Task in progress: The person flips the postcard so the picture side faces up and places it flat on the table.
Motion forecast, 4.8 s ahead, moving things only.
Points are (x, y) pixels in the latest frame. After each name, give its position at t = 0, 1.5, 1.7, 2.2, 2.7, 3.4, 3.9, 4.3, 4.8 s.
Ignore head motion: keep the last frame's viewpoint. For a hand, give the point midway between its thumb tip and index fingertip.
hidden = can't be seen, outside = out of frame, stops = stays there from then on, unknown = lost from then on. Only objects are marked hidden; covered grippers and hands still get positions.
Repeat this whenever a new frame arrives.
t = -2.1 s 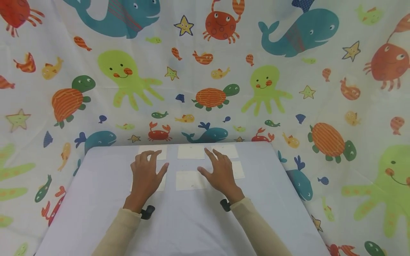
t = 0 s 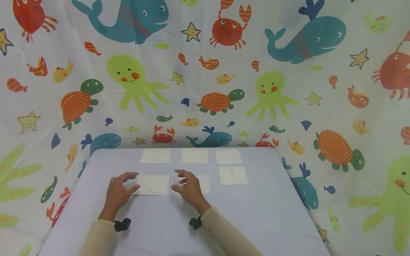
white postcard with blue border: (152, 185) (152, 185) (152, 185) (152, 184) (152, 184) (149, 183) (148, 183) (147, 175) (151, 173)
right hand: (169, 178) (161, 185) (160, 185) (162, 183) (161, 183) (161, 183) (163, 183) (161, 180) (164, 177)

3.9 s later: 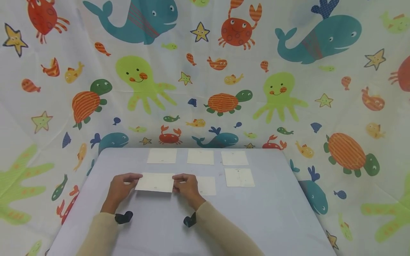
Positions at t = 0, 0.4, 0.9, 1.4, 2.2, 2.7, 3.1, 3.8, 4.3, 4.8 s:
white postcard with blue border: (155, 183) (154, 175) (158, 173) (157, 173) (157, 179) stops
left hand: (134, 180) (134, 177) (136, 174) (136, 178) (136, 185) (135, 184) (136, 177) (139, 168) (140, 164) (142, 160)
right hand: (169, 183) (167, 180) (170, 177) (169, 179) (168, 183) (171, 180) (172, 175) (171, 166) (171, 161) (172, 160)

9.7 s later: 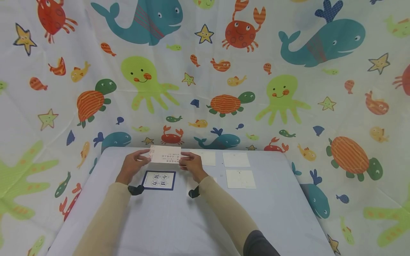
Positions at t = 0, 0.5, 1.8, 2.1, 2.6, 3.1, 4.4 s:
left hand: (144, 155) (146, 158) (145, 163) (144, 164) (145, 164) (144, 163) (149, 163)
right hand: (176, 157) (175, 160) (176, 164) stops

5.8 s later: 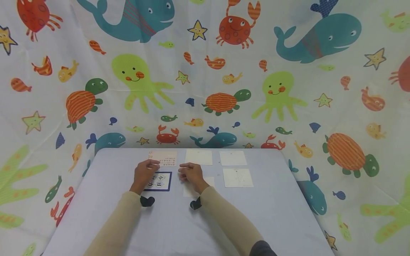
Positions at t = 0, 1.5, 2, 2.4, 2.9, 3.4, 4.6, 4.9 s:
left hand: (153, 165) (165, 173) (166, 175) (166, 177) (164, 178) (166, 179) (178, 183) (178, 184)
right hand: (176, 168) (184, 171) (186, 171) (188, 173) (190, 173) (192, 175) (203, 178) (206, 180)

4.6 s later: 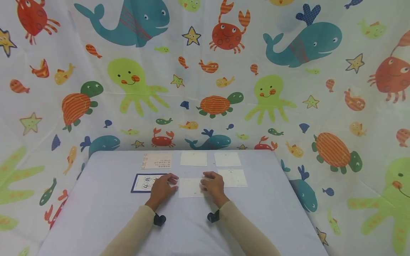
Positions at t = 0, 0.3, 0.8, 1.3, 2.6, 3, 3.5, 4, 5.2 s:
postcard with red front: (194, 188) (194, 188) (194, 188) (194, 187) (195, 184) (194, 183) (194, 177) (195, 175) (195, 179)
right hand: (198, 179) (201, 180) (202, 182) (203, 180) (207, 178) (207, 178) (206, 178) (206, 179) (206, 182)

